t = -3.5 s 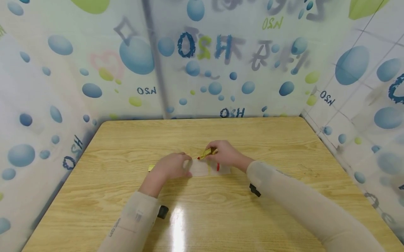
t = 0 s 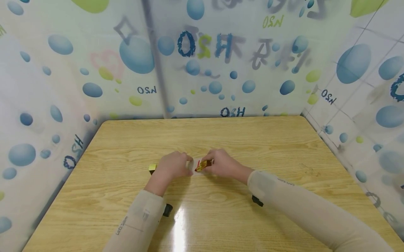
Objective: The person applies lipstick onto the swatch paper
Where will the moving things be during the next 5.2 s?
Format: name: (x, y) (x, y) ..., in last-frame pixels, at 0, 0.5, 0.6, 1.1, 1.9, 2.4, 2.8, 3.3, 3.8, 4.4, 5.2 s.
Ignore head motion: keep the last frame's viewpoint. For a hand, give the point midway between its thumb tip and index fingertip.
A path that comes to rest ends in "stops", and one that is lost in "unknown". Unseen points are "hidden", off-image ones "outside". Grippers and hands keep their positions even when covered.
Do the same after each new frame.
gold lipstick tube: (205, 165) (204, 167) (204, 167) (204, 165) (206, 157) (207, 153) (208, 152) (210, 151) (208, 149) (204, 149) (191, 151)
left hand: (190, 168) (190, 168) (190, 168) (190, 168) (189, 168) (189, 168) (189, 168) (188, 163) (180, 160) (172, 162) (166, 165)
right hand: (198, 167) (198, 171) (198, 171) (197, 169) (200, 160) (200, 156) (201, 155) (202, 153) (201, 152) (197, 152) (185, 155)

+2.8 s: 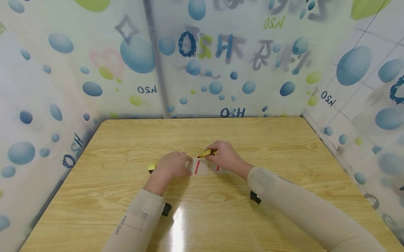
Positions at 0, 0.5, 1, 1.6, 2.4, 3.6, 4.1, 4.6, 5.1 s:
gold lipstick tube: (208, 153) (210, 151) (208, 149) (204, 149) (191, 151) (185, 156) (184, 159) (183, 163) (183, 166)
left hand: (189, 168) (188, 163) (180, 160) (172, 162) (166, 165) (165, 168) stops
right hand: (201, 155) (202, 154) (201, 152) (196, 152) (185, 155) (179, 159) (178, 161) (177, 166) (176, 170)

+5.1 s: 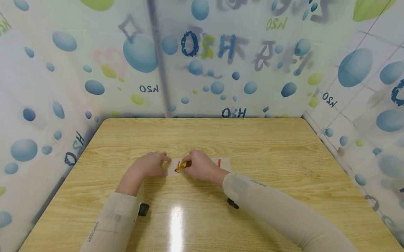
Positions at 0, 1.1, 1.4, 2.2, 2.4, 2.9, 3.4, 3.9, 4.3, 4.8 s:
gold lipstick tube: (184, 165) (186, 159) (184, 162) (183, 167) (183, 165) (185, 162) (188, 151) (186, 148) (197, 137) (200, 140)
right hand: (178, 169) (180, 161) (178, 165) (176, 170) (177, 168) (179, 165) (181, 154) (180, 149) (187, 138) (195, 142)

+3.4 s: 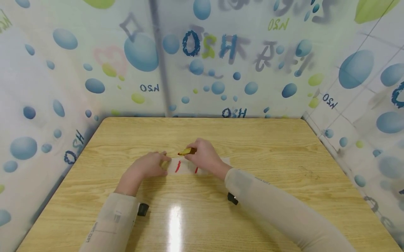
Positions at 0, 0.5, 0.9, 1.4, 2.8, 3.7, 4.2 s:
gold lipstick tube: (188, 150) (187, 148) (197, 136) (201, 139) (207, 156) stops
left hand: (166, 167) (164, 167) (170, 151) (195, 141) (209, 152) stops
right hand: (181, 153) (181, 148) (188, 137) (196, 142) (201, 158) (203, 159) (204, 160)

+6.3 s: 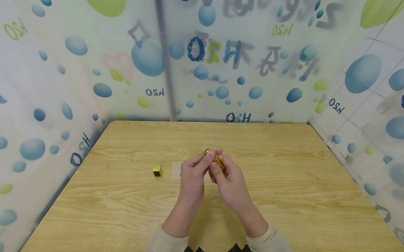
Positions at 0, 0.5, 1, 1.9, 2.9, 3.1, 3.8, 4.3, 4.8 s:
gold lipstick tube: (217, 160) (218, 160) (224, 156) (227, 154) stops
left hand: (214, 152) (214, 152) (206, 153) (155, 152) (156, 168) (155, 169) (155, 170) (155, 170) (156, 164)
right hand: (206, 165) (207, 163) (215, 160) (219, 157) stops

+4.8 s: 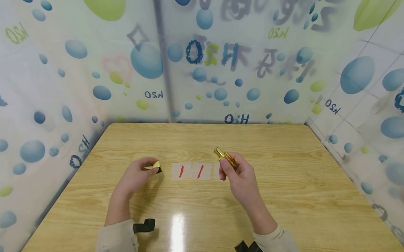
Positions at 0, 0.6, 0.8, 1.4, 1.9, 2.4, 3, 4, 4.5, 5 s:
black and gold lipstick cap: (157, 167) (169, 149) (173, 147) (191, 149) (202, 155) (205, 156) (209, 158) (209, 163) stops
left hand: (156, 165) (163, 147) (166, 145) (185, 151) (195, 158) (199, 158) (202, 159) (206, 163) stops

